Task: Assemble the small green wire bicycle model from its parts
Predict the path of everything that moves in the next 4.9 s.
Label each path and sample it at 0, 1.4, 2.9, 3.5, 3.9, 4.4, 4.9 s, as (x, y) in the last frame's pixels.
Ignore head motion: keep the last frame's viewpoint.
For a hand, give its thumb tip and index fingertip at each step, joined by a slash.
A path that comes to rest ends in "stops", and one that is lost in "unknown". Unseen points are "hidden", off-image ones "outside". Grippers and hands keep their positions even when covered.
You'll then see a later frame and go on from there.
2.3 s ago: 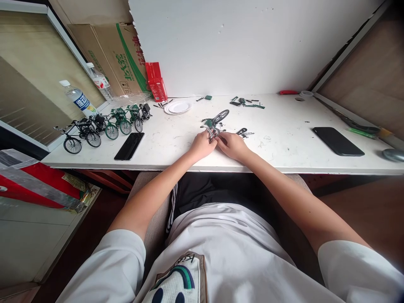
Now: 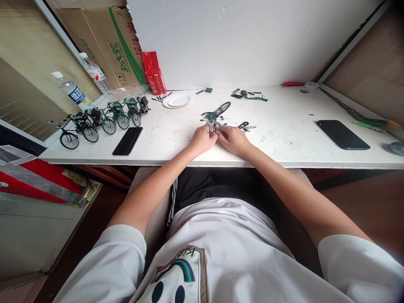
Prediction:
right hand: (218, 133)/(220, 139) (217, 133)/(220, 139) (218, 133)/(220, 139) (218, 133)/(220, 139) (217, 130)/(221, 138) (220, 125)/(224, 131) (220, 123)/(224, 132)

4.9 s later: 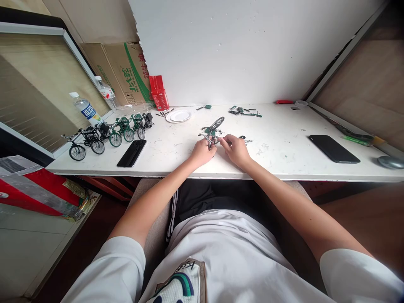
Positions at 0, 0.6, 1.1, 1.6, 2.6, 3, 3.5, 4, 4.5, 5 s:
left hand: (214, 146)/(215, 147) (213, 145)/(211, 147) (213, 146)/(211, 148) (214, 147)/(211, 148) (214, 147)/(211, 148) (214, 144)/(214, 142) (209, 134)/(211, 136) (207, 134)/(212, 136) (210, 136)/(213, 138) (212, 137)/(213, 139)
right hand: (219, 137)/(222, 145) (218, 139)/(223, 142) (219, 138)/(224, 143) (219, 138)/(225, 145) (218, 140)/(223, 144) (221, 136)/(223, 142) (210, 152)/(220, 148) (216, 144)/(221, 147) (220, 137)/(221, 140) (220, 136)/(220, 140)

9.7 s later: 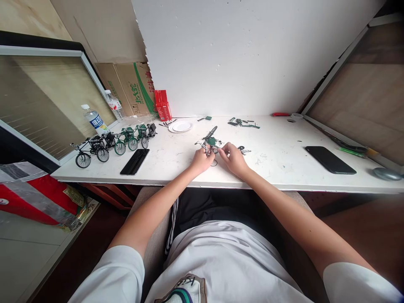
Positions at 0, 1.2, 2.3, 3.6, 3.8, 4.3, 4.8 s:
thin black rubber loop: (213, 162) (213, 162) (213, 162) (213, 162) (213, 162) (214, 161) (219, 151)
right hand: (218, 149)/(223, 153) (219, 149)/(221, 151) (218, 150)/(220, 153) (218, 149)/(218, 154) (218, 152)/(217, 153) (215, 160)/(214, 161) (221, 145)/(223, 148)

